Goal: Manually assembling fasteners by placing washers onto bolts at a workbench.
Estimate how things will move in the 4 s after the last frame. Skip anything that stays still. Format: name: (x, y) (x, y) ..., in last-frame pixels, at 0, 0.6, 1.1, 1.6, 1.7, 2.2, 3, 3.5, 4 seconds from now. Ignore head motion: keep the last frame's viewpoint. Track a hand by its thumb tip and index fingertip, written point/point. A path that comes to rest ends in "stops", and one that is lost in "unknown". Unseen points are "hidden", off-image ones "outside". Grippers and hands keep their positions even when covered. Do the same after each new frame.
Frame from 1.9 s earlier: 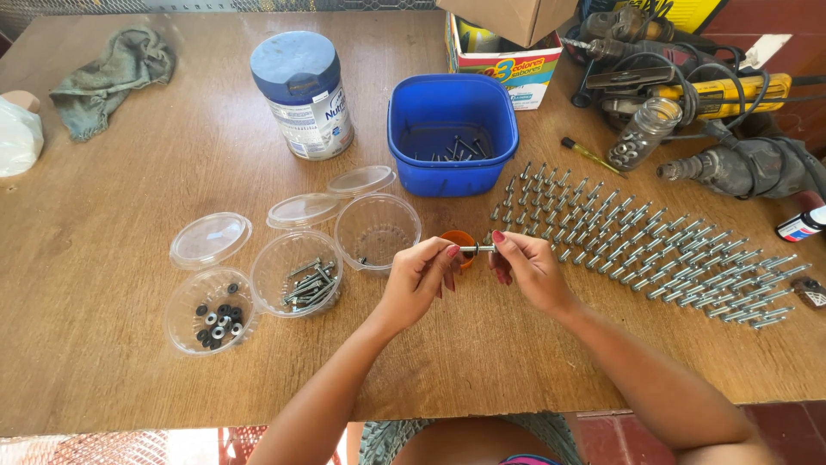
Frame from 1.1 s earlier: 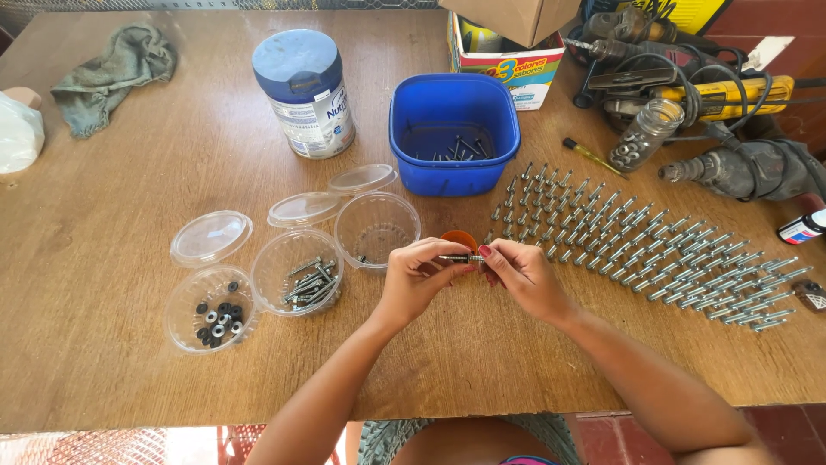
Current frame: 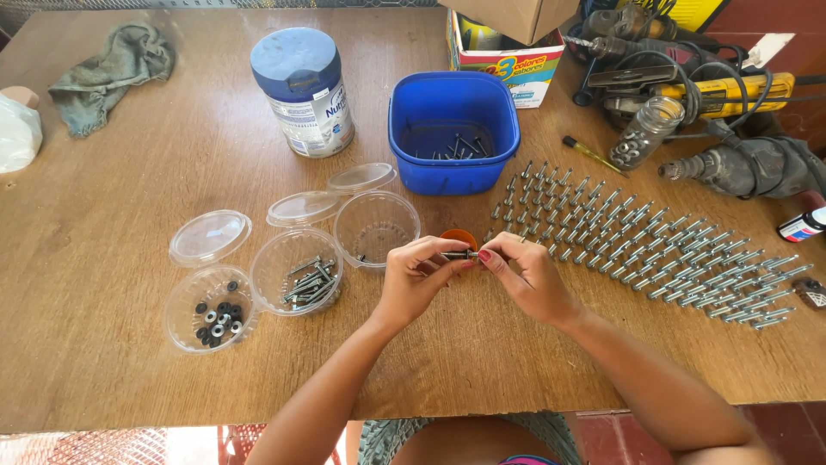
right hand: (481, 250)/(477, 265) (493, 243)/(485, 277) (485, 247)/(479, 261) (493, 244)/(493, 281) (487, 241)/(491, 282) (480, 258)/(479, 248) (481, 256)/(476, 249) (492, 240)/(483, 263) (483, 250)/(476, 248)

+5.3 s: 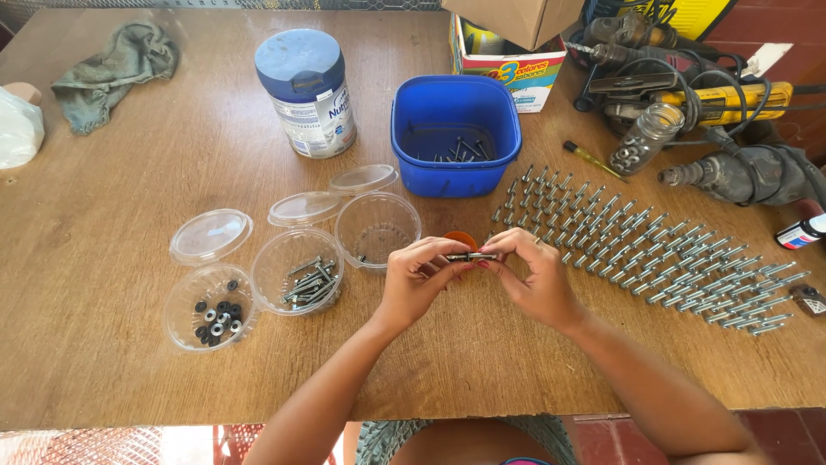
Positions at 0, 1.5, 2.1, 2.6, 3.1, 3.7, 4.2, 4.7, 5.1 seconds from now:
right hand: (483, 260)/(482, 251) (498, 241)/(494, 275) (487, 260)/(484, 246) (490, 246)/(484, 259) (492, 243)/(481, 252) (491, 245)/(482, 254) (504, 230)/(490, 275) (489, 252)/(482, 244) (505, 226)/(488, 270)

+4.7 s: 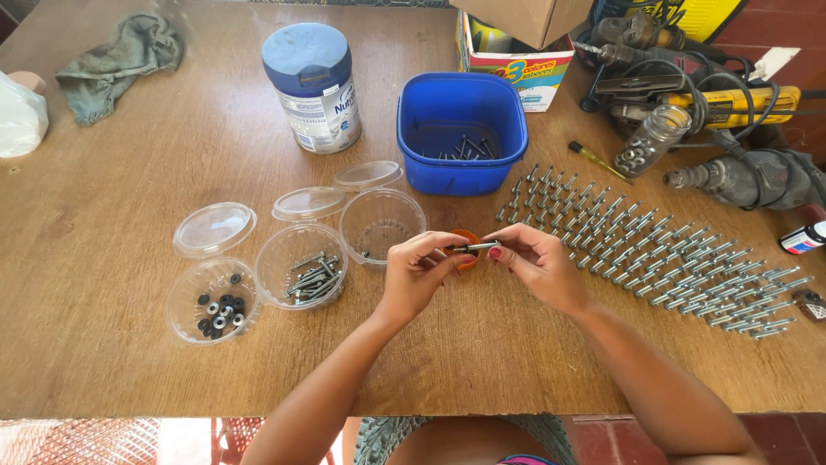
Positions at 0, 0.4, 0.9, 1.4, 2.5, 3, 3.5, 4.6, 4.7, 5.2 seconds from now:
silver bolt: (478, 247) (481, 248) (479, 244) (484, 249) (481, 246) (482, 248) (489, 241) (306, 277) (296, 276) (308, 266)
black rubber-backed washer: (466, 248) (468, 251) (464, 248) (469, 251) (465, 247) (461, 243) (451, 238) hidden hidden hidden
left hand: (470, 257)/(466, 245) (471, 258)/(469, 246) (467, 257)/(465, 244) (472, 258)/(471, 246) (468, 254)/(465, 240) (461, 248)/(460, 236) (455, 250)/(452, 229) (220, 329)/(208, 316) (224, 329)/(213, 316) (266, 319)/(260, 312)
right hand: (493, 250)/(486, 242) (510, 225)/(492, 268) (498, 240)/(486, 245) (509, 230)/(484, 260) (494, 248)/(487, 252) (502, 248)/(497, 248) (499, 245)/(502, 240) (302, 273)/(295, 269) (307, 279)/(299, 274) (334, 228)/(334, 219)

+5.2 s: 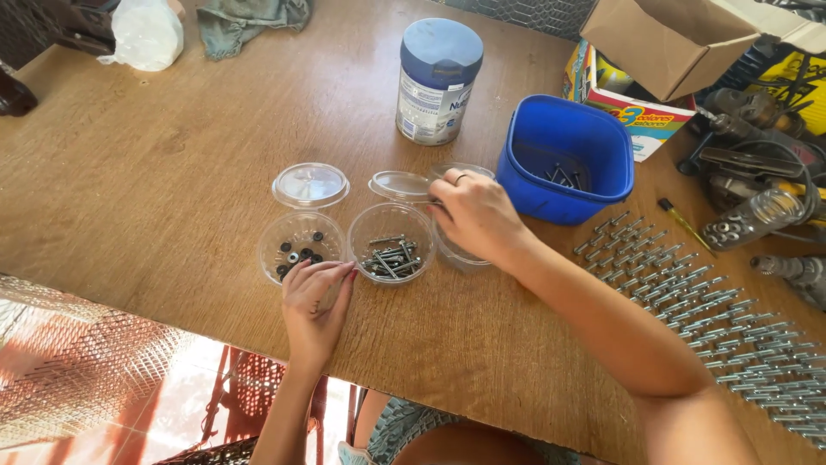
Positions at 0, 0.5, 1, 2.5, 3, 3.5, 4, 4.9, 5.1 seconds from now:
silver bolt with black washer: hidden hidden (498, 220) (601, 267) (599, 274) (604, 271) (601, 279) stops
left hand: (355, 275)/(355, 267) (400, 285)/(404, 275) (472, 267)/(473, 240) (588, 261)/(583, 278) (593, 268)/(587, 283) (588, 263)/(584, 278) (591, 272)/(586, 288) stops
right hand: (433, 210)/(436, 201) (455, 250)/(453, 242) (505, 218)/(494, 193) (603, 280)/(613, 251) (611, 271)/(603, 280) (608, 277)/(614, 263) (616, 274)/(606, 288) (618, 277)/(607, 307) (623, 273)/(610, 309)

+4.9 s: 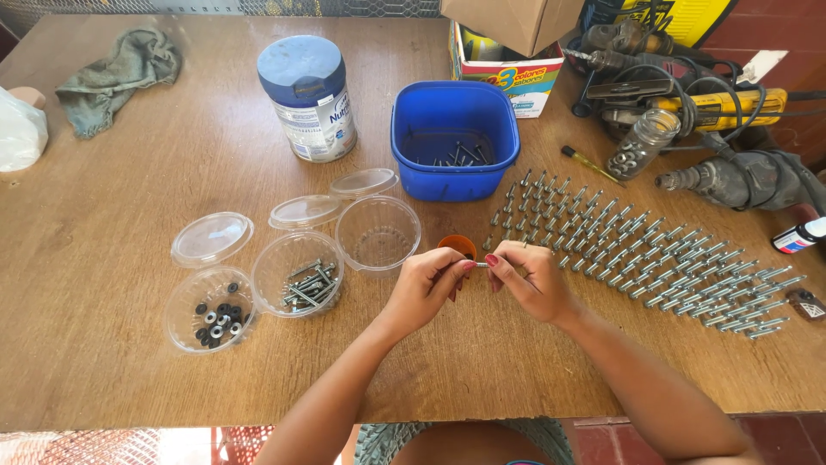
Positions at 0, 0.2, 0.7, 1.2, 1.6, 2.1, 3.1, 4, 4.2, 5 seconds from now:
silver bolt with black washer: (483, 264) (483, 263) (485, 261) (480, 256) (467, 262) stops
left hand: (468, 260)/(469, 275) (467, 260)/(468, 276) (467, 258)/(466, 275) (466, 258)/(465, 258) (478, 274)/(476, 252) (472, 270)/(473, 254) stops
right hand: (490, 257)/(493, 287) (493, 252)/(496, 288) (482, 261)/(482, 262) (499, 241)/(498, 279) (490, 253)/(482, 273) (486, 250)/(479, 267) (484, 258)/(479, 271) (482, 261)/(475, 261) (480, 267)/(478, 255) (481, 266)/(478, 254)

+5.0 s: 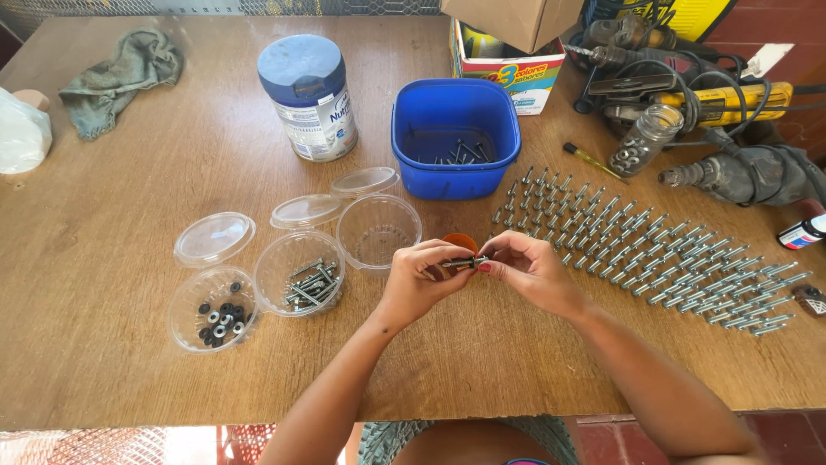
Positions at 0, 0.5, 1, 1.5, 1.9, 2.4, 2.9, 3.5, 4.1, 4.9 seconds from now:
right hand: (482, 264)/(479, 252) (489, 251)/(484, 277) (481, 269)/(480, 254) (484, 258)/(479, 265) (481, 265)/(478, 248) (486, 257)/(477, 258) (495, 246)/(490, 280) (483, 269)/(485, 250) (489, 250)/(479, 260) (490, 247)/(488, 279)

